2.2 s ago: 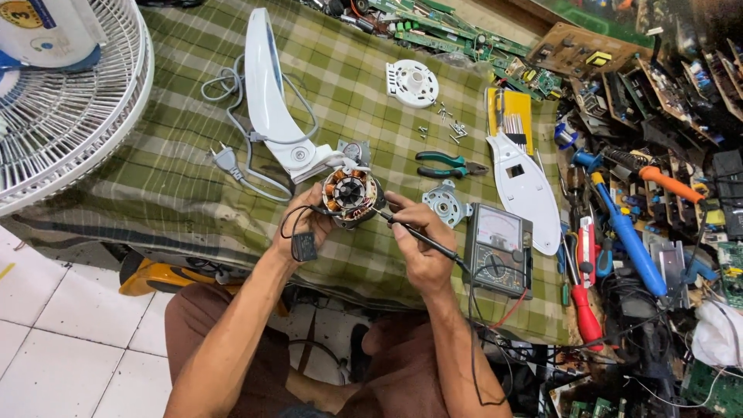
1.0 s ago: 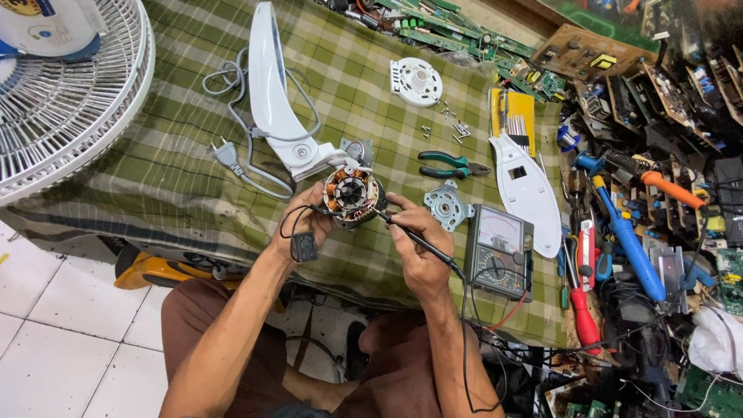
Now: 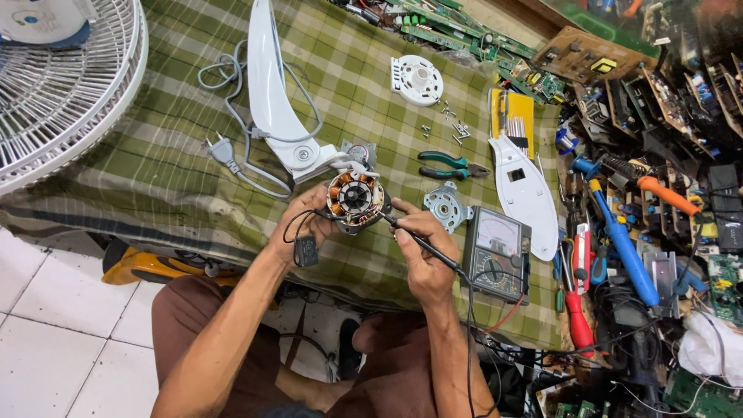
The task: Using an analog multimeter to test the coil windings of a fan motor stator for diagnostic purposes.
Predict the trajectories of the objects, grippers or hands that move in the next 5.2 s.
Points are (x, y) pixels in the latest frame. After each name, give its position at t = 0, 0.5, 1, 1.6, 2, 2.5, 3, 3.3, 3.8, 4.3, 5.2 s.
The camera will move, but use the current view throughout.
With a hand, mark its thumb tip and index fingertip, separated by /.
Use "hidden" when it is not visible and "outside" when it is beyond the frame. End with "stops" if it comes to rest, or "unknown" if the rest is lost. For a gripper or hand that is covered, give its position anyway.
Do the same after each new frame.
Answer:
black multimeter probe: (424, 244) (422, 237) (421, 239) (431, 241) (429, 240) (430, 240) (419, 229) (416, 229) (415, 231) (430, 236) (426, 241)
left hand: (325, 188)/(344, 182) (324, 190)/(342, 182) (325, 190)/(343, 182) (327, 189)/(345, 181) (326, 188)/(345, 180) (326, 188)/(346, 180) (319, 182)/(345, 183) (320, 183)/(348, 187) (325, 189)/(346, 197) stops
right hand: (400, 230)/(398, 224) (400, 229)/(398, 223) (400, 228)/(397, 224) (409, 228)/(404, 226) (407, 228)/(404, 224) (406, 227)/(401, 222) (401, 217)/(404, 198) (395, 216)/(400, 197) (392, 220)/(399, 200) (410, 225)/(409, 217) (402, 226)/(401, 224)

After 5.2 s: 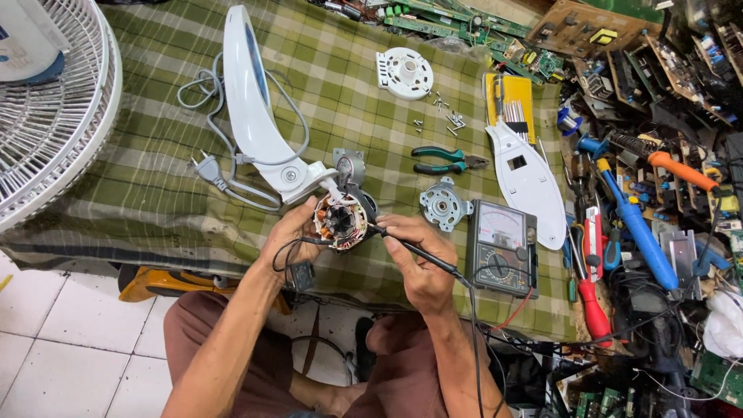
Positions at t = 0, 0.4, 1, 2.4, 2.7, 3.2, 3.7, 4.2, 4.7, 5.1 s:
fan motor stator with attached white neck: (344, 218) (342, 219) (342, 220) (350, 218) (348, 219) (344, 221) (336, 224) (331, 228) (330, 228) (341, 225)
black multimeter probe: (414, 248) (413, 250) (414, 251) (426, 238) (408, 219) (398, 215) (384, 243) (374, 249) (376, 246) (396, 237)
left hand: (315, 200)/(336, 203) (315, 198)/(337, 201) (315, 197)/(335, 200) (316, 200)/(339, 207) (319, 199)/(344, 209) (321, 200)/(338, 210) (297, 201)/(338, 197) (312, 214)/(337, 210) (315, 214)/(335, 209) (311, 201)/(338, 199)
right hand: (388, 234)/(387, 232) (385, 238)/(383, 233) (384, 239)/(384, 234) (408, 224)/(400, 210) (375, 204)/(378, 187) (362, 205)/(371, 188) (336, 250)/(369, 203) (327, 257)/(358, 217) (329, 255)/(358, 217) (348, 249)/(381, 200)

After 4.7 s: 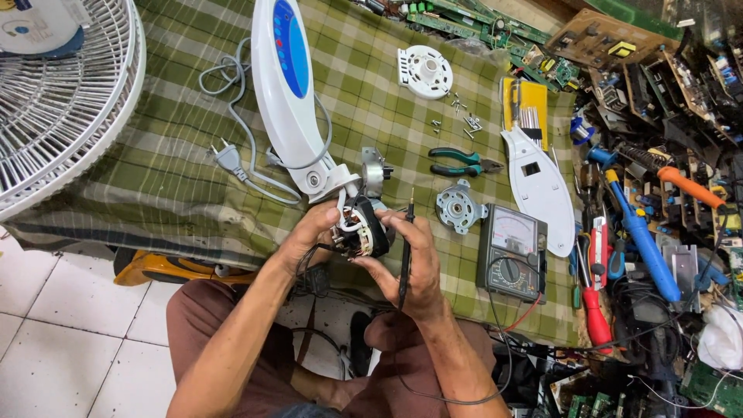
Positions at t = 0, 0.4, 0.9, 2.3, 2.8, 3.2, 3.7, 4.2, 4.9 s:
fan motor stator with attached white neck: (361, 228) (370, 226) (373, 227) (378, 221) (369, 222) (372, 225) (378, 218) (379, 219) (383, 223)
black multimeter probe: (407, 248) (426, 240) (430, 236) (420, 245) (442, 241) (397, 206) (403, 209) (406, 207) (425, 223)
left hand: (346, 213)/(365, 209) (341, 200)/(368, 198) (344, 204)/(368, 204) (356, 195)/(367, 195) (351, 193)/(367, 198) (355, 196)/(366, 200) (350, 194)/(356, 195) (359, 198)/(359, 219) (374, 256)/(361, 207)
right hand: (358, 255)/(393, 219) (375, 249)/(413, 202) (383, 248)/(417, 202) (388, 252)/(412, 212) (418, 233)/(428, 206) (399, 220)/(394, 213) (409, 211)/(406, 212) (410, 210)/(408, 213) (428, 217)/(420, 209)

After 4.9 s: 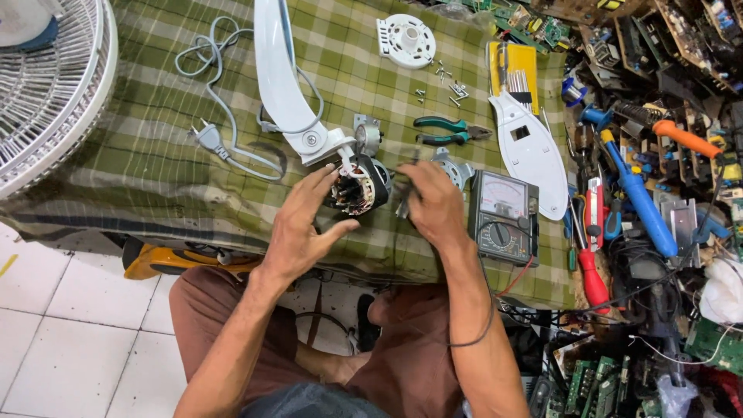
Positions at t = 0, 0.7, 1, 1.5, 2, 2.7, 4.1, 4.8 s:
black multimeter probe: (407, 188) (422, 233) (421, 241) (414, 216) (418, 205) (416, 222) (422, 231) (419, 229)
left hand: (354, 221)/(337, 172) (363, 217)/(345, 167) (361, 220)/(343, 169) (366, 224)/(340, 158) (369, 215)/(346, 154) (370, 219)/(346, 159) stops
right hand: (410, 182)/(401, 174) (399, 215)/(393, 203) (397, 221)/(396, 207) (380, 207)/(389, 177) (392, 197)/(394, 171) (399, 207)/(396, 184) (396, 215)/(393, 209) (391, 213)/(390, 206)

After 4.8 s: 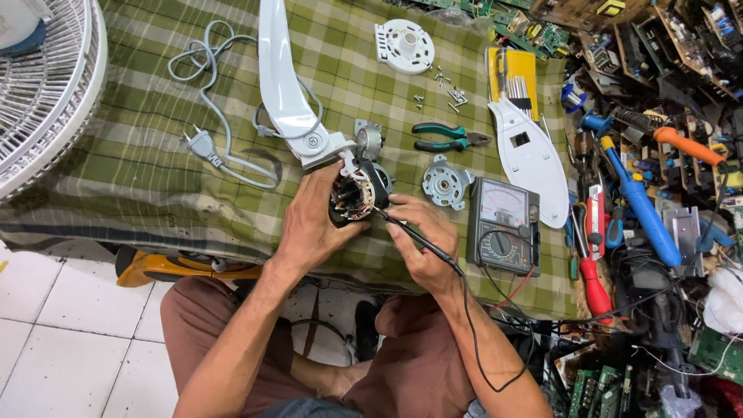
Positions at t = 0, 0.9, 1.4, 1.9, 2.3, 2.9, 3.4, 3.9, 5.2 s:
fan motor stator with attached white neck: (358, 193) (358, 193) (377, 182) (374, 188) stops
black multimeter probe: (419, 238) (409, 221) (436, 208) (430, 208) (426, 207) (434, 201) (463, 224) (455, 228) (449, 230)
left hand: (365, 225)/(343, 166) (364, 226)/(342, 164) (338, 189)/(339, 168) (345, 176)/(366, 171) (336, 178)/(355, 182) (342, 179)/(347, 191) (344, 178)/(350, 189) (343, 176)/(348, 189) (342, 175)/(353, 180)
right hand: (391, 221)/(389, 214) (377, 206)/(391, 181) (414, 181)/(409, 169) (410, 183)/(407, 166) (405, 187)/(400, 167) (416, 189)/(414, 162) (453, 211)/(436, 197) (435, 211)/(429, 213) (427, 215)/(424, 217)

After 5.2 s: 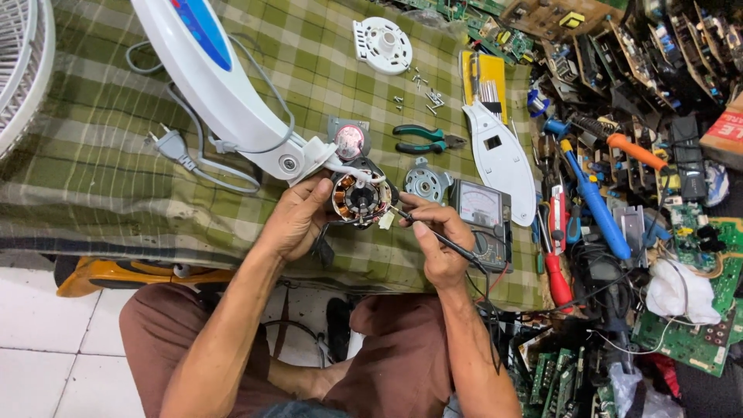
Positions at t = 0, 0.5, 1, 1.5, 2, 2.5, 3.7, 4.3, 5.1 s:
black multimeter probe: (439, 236) (429, 230) (428, 230) (431, 230) (441, 225) (414, 222) (407, 261) (408, 260) (419, 265)
right hand: (418, 221)/(414, 223) (410, 218)/(407, 215) (409, 216)/(407, 213) (414, 218)/(410, 215) (430, 208)/(418, 190) (383, 215)/(401, 180) (391, 249)/(387, 235) (394, 249)/(390, 233) (401, 248)/(397, 233)

